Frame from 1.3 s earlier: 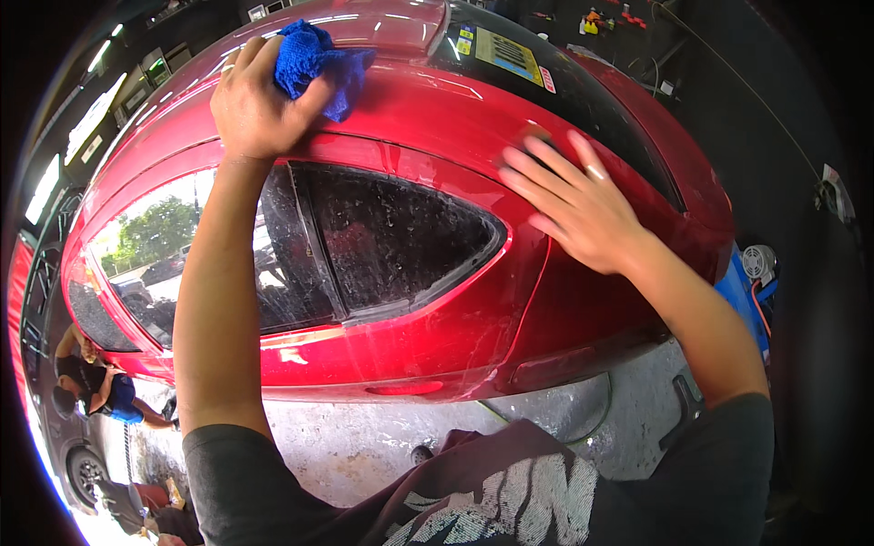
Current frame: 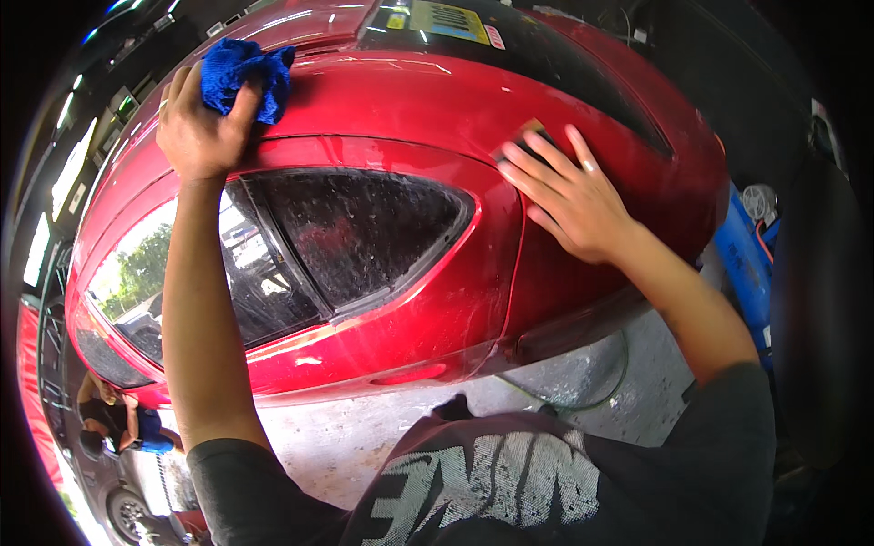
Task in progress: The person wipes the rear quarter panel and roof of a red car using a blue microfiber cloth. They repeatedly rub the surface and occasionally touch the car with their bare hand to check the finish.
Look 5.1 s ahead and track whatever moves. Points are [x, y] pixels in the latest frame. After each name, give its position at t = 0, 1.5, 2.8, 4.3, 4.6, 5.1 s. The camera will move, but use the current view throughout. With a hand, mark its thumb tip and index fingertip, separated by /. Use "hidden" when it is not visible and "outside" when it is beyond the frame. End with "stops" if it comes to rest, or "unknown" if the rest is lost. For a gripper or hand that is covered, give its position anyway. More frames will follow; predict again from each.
blue microfiber cloth: [246, 79] [247, 81] [608, 162] [289, 80] [291, 76] [280, 88]
black sanding block: [530, 147] [446, 103] [671, 273] [356, 115] [392, 118] [470, 132]
left hand: [261, 73]/[228, 59] [249, 89]/[219, 66] [621, 193]/[622, 179] [303, 95]/[284, 47] [303, 87]/[276, 60] [284, 101]/[266, 64]
right hand: [530, 209]/[503, 165] [468, 186]/[434, 142] [676, 272]/[680, 258] [399, 139]/[420, 94] [574, 149]/[595, 119] [551, 141]/[571, 117]

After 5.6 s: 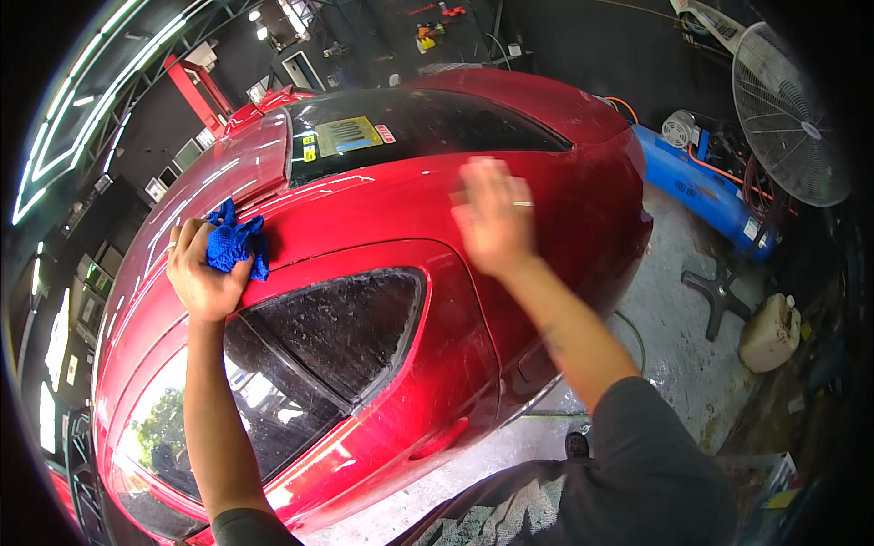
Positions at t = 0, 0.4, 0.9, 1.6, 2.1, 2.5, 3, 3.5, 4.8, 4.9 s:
blue microfiber cloth: [235, 242] [231, 234] [226, 239] [229, 242] [237, 240] [245, 229] [250, 227] [362, 174] [456, 171] [462, 167]
black sanding block: [463, 205] [427, 187] [430, 185] [542, 167] [404, 192] [277, 209] [307, 208] [489, 173] [570, 167] [598, 154]
left hand: [239, 251]/[218, 232] [242, 238]/[219, 228] [235, 242]/[214, 233] [235, 247]/[212, 233] [248, 249]/[222, 228] [259, 235]/[235, 208] [258, 239]/[232, 206] [373, 182]/[346, 158] [461, 178]/[448, 160] [467, 176]/[454, 157]
right hand: [458, 210]/[470, 169] [427, 195]/[440, 159] [432, 190]/[442, 158] [533, 164]/[534, 153] [409, 190]/[401, 173] [296, 226]/[280, 194] [327, 209]/[315, 184] [495, 182]/[486, 155] [565, 168]/[563, 158] [595, 153]/[591, 145]

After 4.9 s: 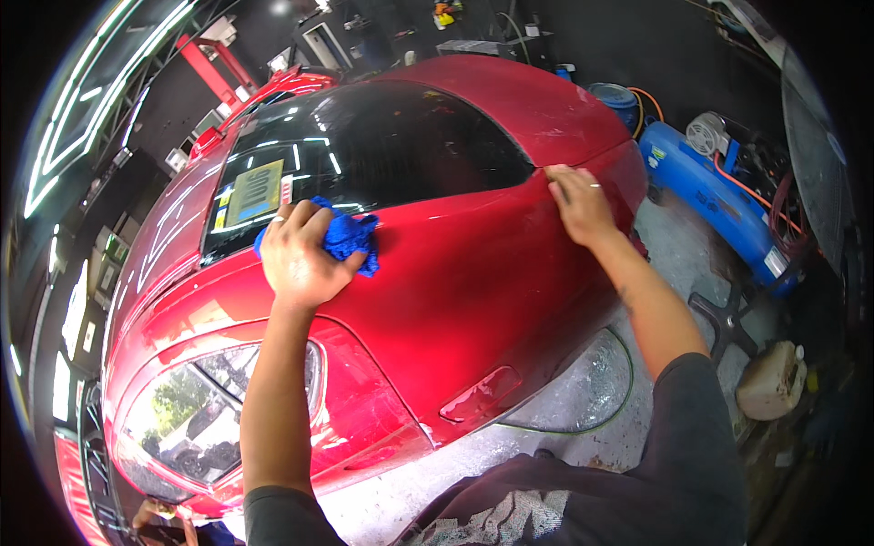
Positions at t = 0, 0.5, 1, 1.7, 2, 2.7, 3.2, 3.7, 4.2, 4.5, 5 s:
blue microfiber cloth: [344, 236] [344, 235] [333, 241] [173, 290] [172, 285] [226, 273] [240, 275] [159, 354] [202, 336] [322, 313] [192, 346]
black sanding block: [557, 186] [493, 228] [414, 281] [298, 316] [332, 322] [499, 330] [425, 372] [504, 376] [489, 378] [431, 374] [312, 337]
left hand: [352, 244]/[333, 227] [352, 243]/[330, 227] [342, 258]/[318, 231] [185, 291]/[163, 289] [185, 290]/[162, 285] [259, 287]/[229, 269] [273, 295]/[250, 268] [170, 363]/[149, 358] [213, 341]/[196, 336] [337, 334]/[338, 327] [198, 355]/[176, 337]
right hand: [551, 185]/[550, 172] [512, 206]/[516, 193] [402, 268]/[404, 234] [284, 300]/[267, 273] [316, 327]/[310, 279] [492, 340]/[511, 306] [426, 357]/[408, 338] [518, 366]/[499, 339] [503, 374]/[493, 339] [440, 373]/[432, 342] [308, 353]/[314, 321]

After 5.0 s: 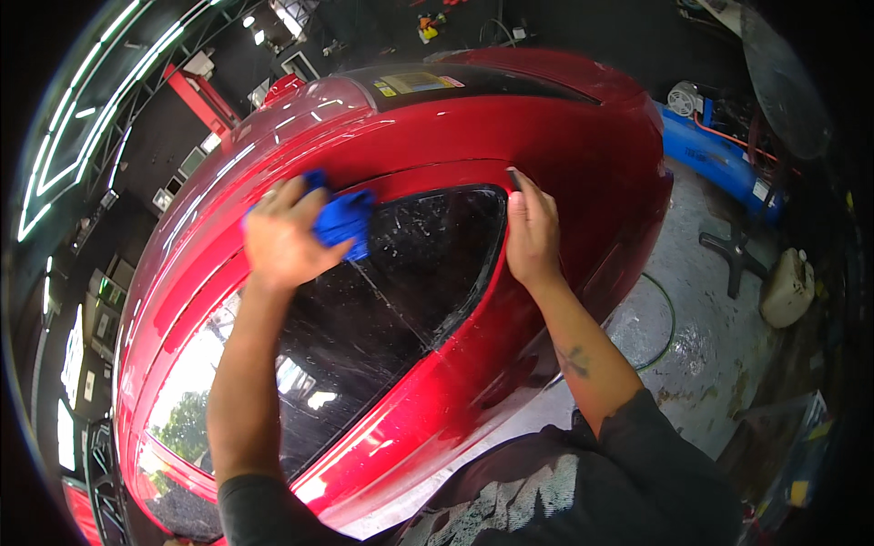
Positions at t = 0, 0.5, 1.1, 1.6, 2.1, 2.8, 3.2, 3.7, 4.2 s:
blue microfiber cloth: [337, 220] [228, 273] [233, 269] [229, 279] stops
black sanding block: [515, 182] hidden hidden hidden hidden hidden [380, 200] hidden hidden
left hand: [337, 240]/[320, 201] [230, 284]/[209, 266] [237, 284]/[213, 263] [236, 293]/[215, 273] [234, 290]/[212, 276] [235, 287]/[215, 270] [237, 298]/[213, 276] [234, 288]/[212, 269] [237, 291]/[214, 276]
right hand: [515, 195]/[513, 171] [417, 203]/[433, 175] [494, 184]/[508, 165] [447, 208]/[461, 180] [397, 219]/[408, 186] [508, 187]/[520, 168] [381, 220]/[388, 189] [484, 179]/[494, 158] [452, 183]/[466, 163]

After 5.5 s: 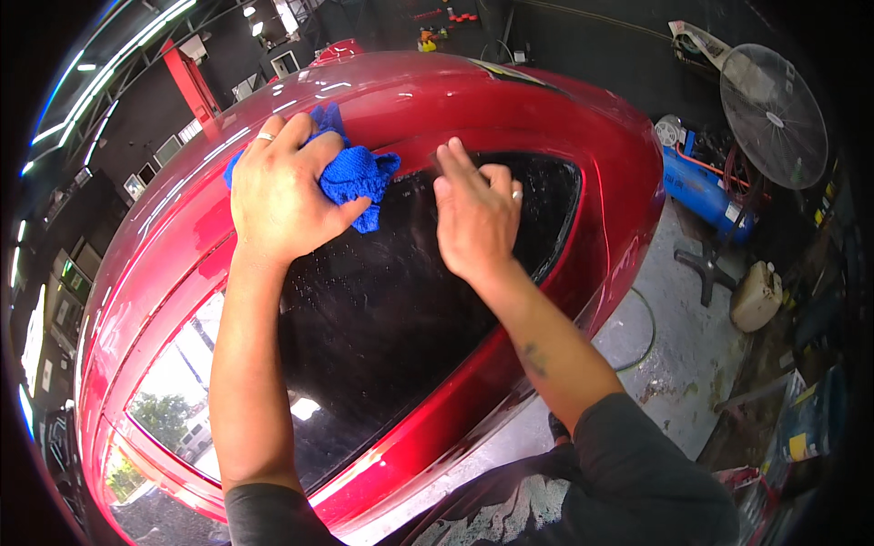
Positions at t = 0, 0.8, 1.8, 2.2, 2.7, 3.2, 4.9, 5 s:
blue microfiber cloth: [350, 173] [355, 168] [359, 153] [503, 117] [556, 147] [321, 168] [123, 296] [123, 293]
black sanding block: [440, 167] [402, 159] hidden hidden hidden hidden [259, 254] [258, 254]
left hand: [348, 194]/[335, 158] [358, 189]/[344, 148] [354, 166]/[379, 114] [533, 156]/[535, 131] [592, 184]/[591, 172] [335, 177]/[309, 141] [124, 288]/[108, 284] [124, 289]/[109, 285]
right hand: [442, 185]/[446, 154] [403, 191]/[406, 155] [550, 151]/[551, 133] [627, 182]/[615, 173] [643, 217]/[631, 206] [495, 152]/[490, 128] [360, 205]/[363, 175] [355, 209]/[355, 179]

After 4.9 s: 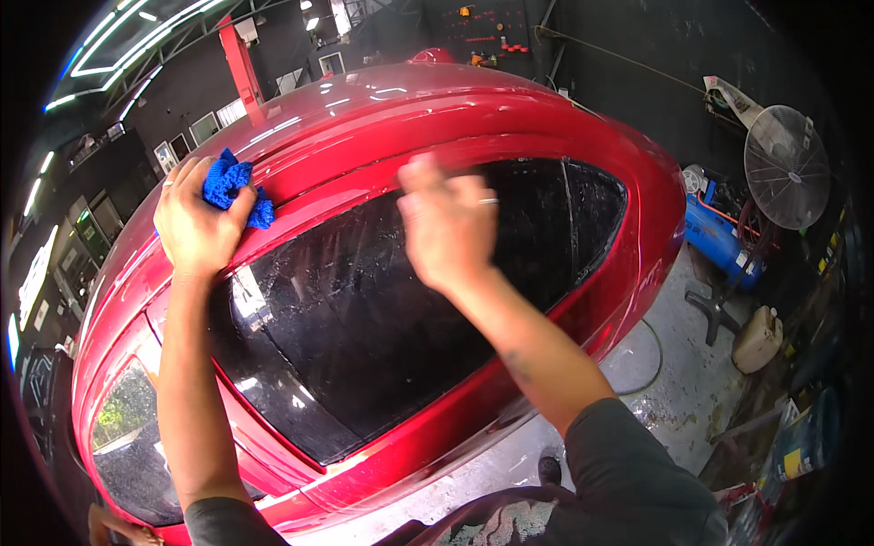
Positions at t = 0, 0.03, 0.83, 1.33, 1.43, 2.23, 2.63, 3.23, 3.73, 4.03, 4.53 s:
blue microfiber cloth: [234, 187] [236, 184] [238, 186] [229, 189] [226, 192] [552, 153] [576, 154] [201, 214] [208, 210] [212, 207] [220, 206]
black sanding block: [379, 195] [379, 195] [435, 198] [550, 244] [568, 252] [664, 303] [654, 285] [481, 186] [491, 176] [571, 165] [457, 193]
left hand: [239, 179]/[220, 170] [239, 179]/[220, 171] [246, 182]/[223, 172] [238, 187]/[219, 179] [236, 188]/[217, 182] [561, 175]/[559, 151] [582, 172]/[568, 151] [214, 202]/[196, 201] [217, 198]/[198, 200] [221, 201]/[201, 198] [234, 197]/[210, 187]
right hand: [481, 175]/[487, 153] [478, 176]/[483, 154] [463, 171]/[467, 153] [465, 171]/[467, 149] [518, 160]/[519, 142] [668, 300]/[671, 293] [655, 278]/[656, 265] [498, 194]/[495, 149] [509, 185]/[504, 142] [561, 167]/[559, 138] [473, 193]/[454, 148]

